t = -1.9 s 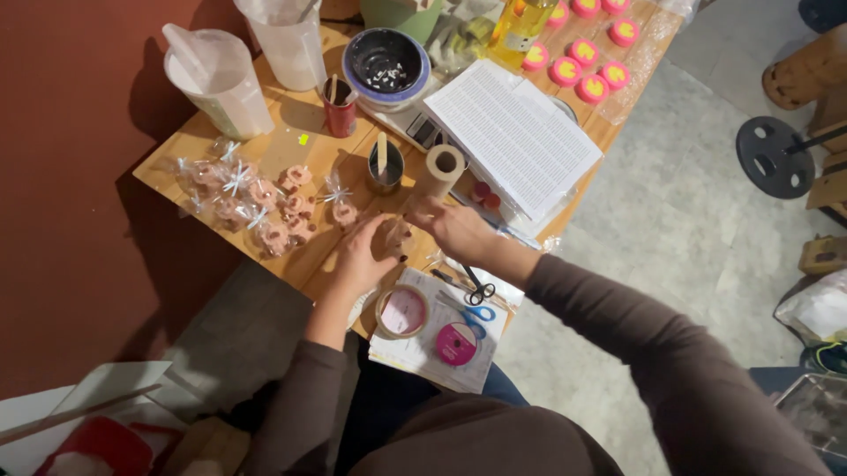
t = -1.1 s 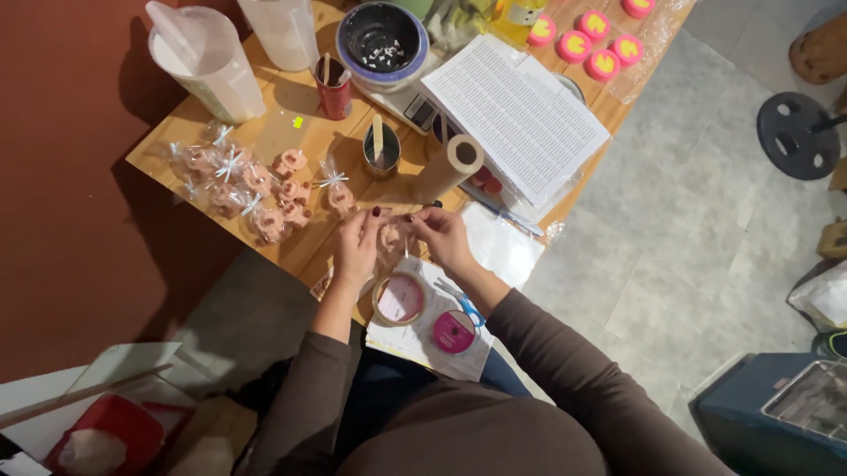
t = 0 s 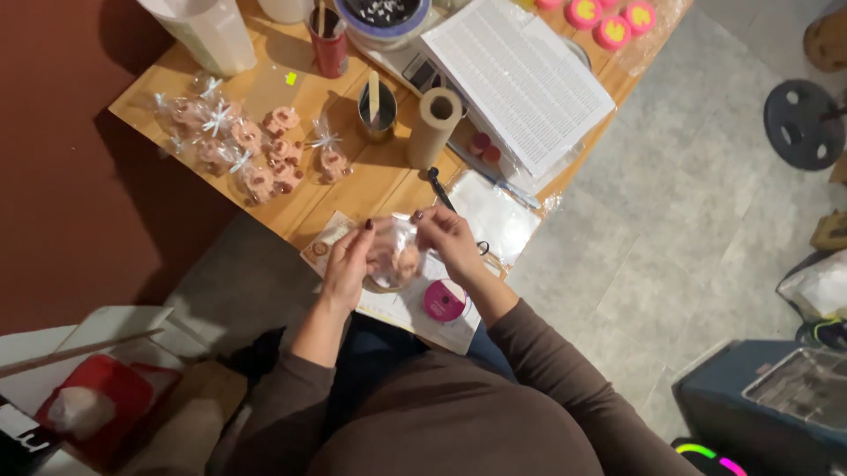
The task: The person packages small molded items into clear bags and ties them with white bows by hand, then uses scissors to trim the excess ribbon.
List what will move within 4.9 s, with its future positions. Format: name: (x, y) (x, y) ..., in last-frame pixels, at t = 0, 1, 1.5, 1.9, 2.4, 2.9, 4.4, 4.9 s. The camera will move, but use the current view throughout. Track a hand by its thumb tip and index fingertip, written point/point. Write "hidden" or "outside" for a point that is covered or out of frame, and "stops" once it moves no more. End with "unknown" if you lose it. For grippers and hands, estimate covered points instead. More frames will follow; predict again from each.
peach molded figurine in clear bag: (401, 254) (399, 261) (400, 267) (400, 274) (402, 272) (402, 274) (402, 263) (410, 270)
silver table knife: (498, 180) (498, 180) (498, 180) (498, 180) (498, 180) (498, 180) (503, 186) (520, 189)
left hand: (367, 226)/(390, 223) (377, 237)/(393, 228) (365, 267)/(362, 259) (392, 262)/(379, 232) (393, 270)/(379, 244) (389, 265)/(371, 242) (384, 241)/(399, 241) (399, 314)/(404, 248)
right hand: (425, 210)/(418, 223) (416, 247)/(409, 237) (417, 247)/(412, 233) (402, 257)/(396, 248) (405, 253)/(403, 247) (397, 240)/(391, 223) (535, 207)/(539, 203) (567, 225)/(567, 220)

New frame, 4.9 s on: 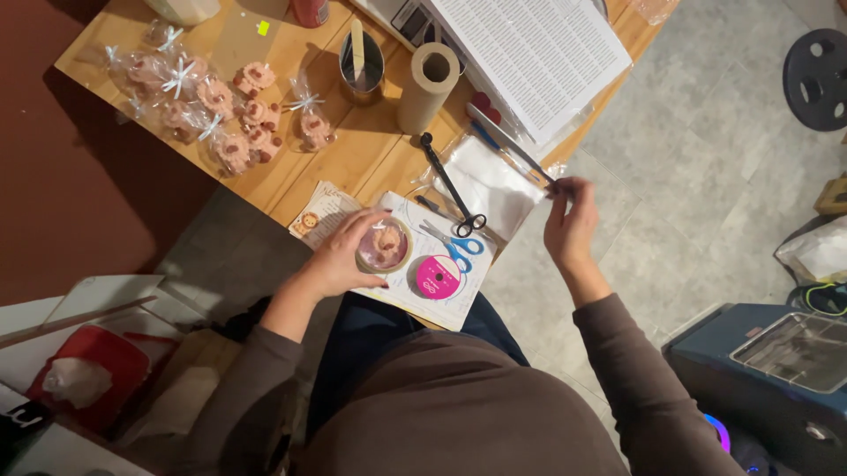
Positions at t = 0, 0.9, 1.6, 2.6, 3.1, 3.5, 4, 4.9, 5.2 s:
silver table knife: (515, 149) (410, 229) (412, 223) (404, 208) (404, 208) (396, 219) (409, 216) (408, 202) (408, 202)
left hand: (383, 287)/(386, 217) (384, 277)/(392, 224) (383, 279)/(370, 196) (420, 302)/(422, 288) (414, 290)/(414, 280) (388, 282)/(388, 277) (360, 253)/(360, 245) (392, 167)/(388, 166) (392, 160)/(388, 159)
right hand: (565, 188)/(566, 182) (450, 228)/(446, 218) (442, 227)/(440, 213) (463, 272)/(462, 261) (459, 204)/(459, 192) (402, 192)/(405, 181) (431, 163)/(426, 156) (462, 231)/(461, 217) (474, 227)/(481, 217)

